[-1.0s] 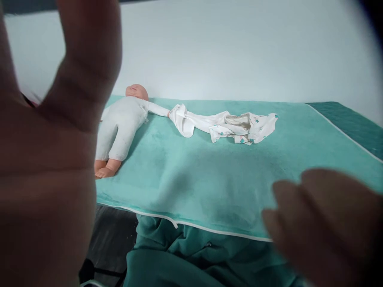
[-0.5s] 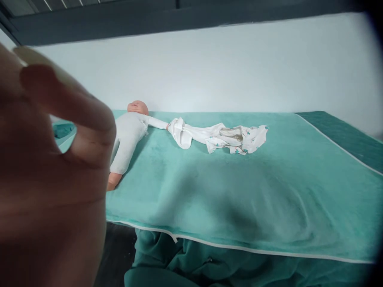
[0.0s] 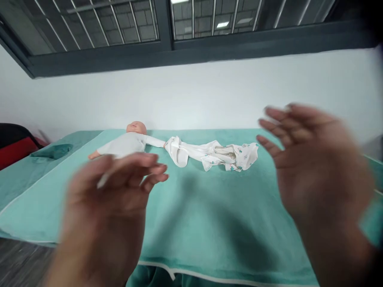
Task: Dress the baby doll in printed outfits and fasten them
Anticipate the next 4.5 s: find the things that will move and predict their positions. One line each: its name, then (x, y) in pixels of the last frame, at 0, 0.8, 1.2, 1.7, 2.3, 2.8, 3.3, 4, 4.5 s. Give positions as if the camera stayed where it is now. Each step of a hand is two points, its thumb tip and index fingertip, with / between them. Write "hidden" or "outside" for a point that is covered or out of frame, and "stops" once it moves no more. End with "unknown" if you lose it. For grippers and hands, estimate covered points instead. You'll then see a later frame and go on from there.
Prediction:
printed long-sleeved baby top: (189, 151) (197, 152) (187, 149) (184, 150) (185, 156) (179, 161) (194, 159) (206, 195) (205, 171)
printed baby pants: (236, 156) (278, 164) (274, 164) stops

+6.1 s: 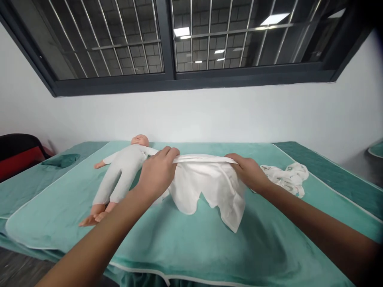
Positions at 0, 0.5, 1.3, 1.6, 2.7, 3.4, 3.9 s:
left hand: (172, 160)/(177, 159) (167, 152)/(165, 153) (193, 163)/(186, 157) (193, 163)/(187, 158) (168, 182)/(169, 174) (153, 167)/(147, 163) (157, 172)/(160, 169)
right hand: (233, 163)/(222, 160) (251, 153)/(247, 156) (208, 164)/(211, 155) (208, 164)/(211, 158) (232, 203)/(231, 203) (249, 170)/(252, 173) (242, 173)/(240, 170)

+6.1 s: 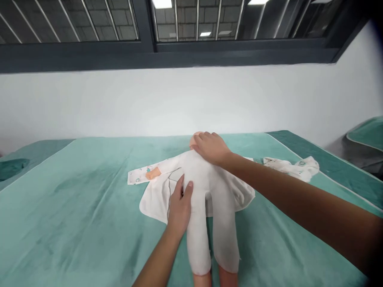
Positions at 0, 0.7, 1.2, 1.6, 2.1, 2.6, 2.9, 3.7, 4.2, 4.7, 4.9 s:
baby doll with white cloth body: (207, 179) (215, 175) (211, 177) (212, 178) (211, 177) (193, 180) (192, 181) (197, 183) (197, 183) (193, 179) (190, 179)
printed long-sleeved baby top: (168, 190) (177, 196) (175, 197) (175, 195) (177, 192) (164, 193) (163, 192) (182, 196) (183, 194) (224, 187) (223, 188)
left hand: (190, 184)/(187, 174) (167, 170)/(167, 171) (165, 169)/(166, 171) (165, 169)/(167, 172) (165, 169)/(166, 170) (165, 169)/(167, 169) (160, 168)/(159, 164) (193, 161)/(197, 158) (194, 159)/(198, 160) (219, 164)/(221, 160) (215, 160)/(219, 154)
right hand: (193, 146)/(194, 142) (177, 159)/(177, 158) (168, 167)/(170, 165) (228, 148)/(224, 152) (229, 159)/(229, 158) (204, 167)/(209, 155) (203, 166)/(206, 155) (206, 166)/(208, 156) (211, 165)/(209, 165) (254, 158)/(253, 156) (258, 157)/(258, 155)

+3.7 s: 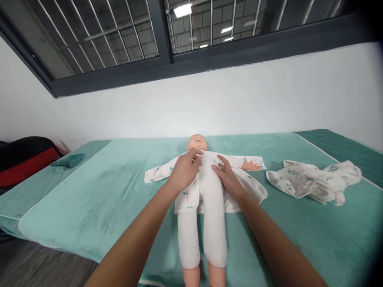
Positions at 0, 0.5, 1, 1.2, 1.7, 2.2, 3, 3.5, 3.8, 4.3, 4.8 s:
baby doll with white cloth body: (202, 179) (202, 179) (203, 177) (200, 177) (193, 176) (191, 177) (198, 183) (198, 183) (198, 183) (198, 178) (196, 164)
printed long-sleeved baby top: (189, 190) (191, 189) (233, 187) (232, 187) (228, 186) (232, 179) (208, 175) (208, 177) (205, 176) (203, 168) (198, 153)
left hand: (199, 159)/(204, 157) (201, 158)/(205, 159) (229, 164)/(232, 160) (225, 160)/(230, 155) (214, 153)/(222, 149) (215, 161)/(218, 155) (201, 149)/(197, 152) (197, 149)/(201, 147) (187, 157)/(191, 155) (183, 160)/(184, 160) (181, 153)/(180, 149)
right hand: (213, 165)/(218, 156) (218, 164)/(218, 165) (268, 160)/(267, 158) (273, 159)/(274, 157) (237, 164)/(242, 166) (263, 152)/(261, 158) (232, 201)/(214, 192) (232, 184)/(222, 183) (230, 165)/(231, 176) (219, 169)/(215, 161) (212, 157)/(210, 148)

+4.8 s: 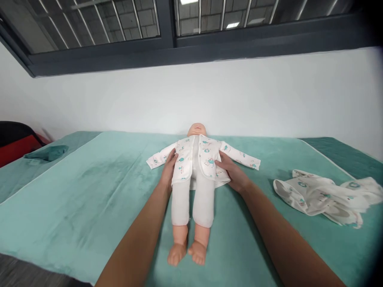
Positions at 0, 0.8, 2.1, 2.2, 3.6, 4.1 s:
baby doll with white cloth body: (195, 169) (189, 179) stops
printed long-sleeved baby top: (202, 159) (183, 186) stops
printed baby pants: (328, 197) (328, 197) (247, 221) (240, 224) (219, 237) (224, 213)
left hand: (178, 153)/(177, 149) (169, 186)/(171, 183) outside/(217, 225) outside/(245, 235) (171, 205)/(170, 211) outside/(225, 256)
right hand: (214, 161)/(212, 150) (234, 204)/(231, 185) unknown

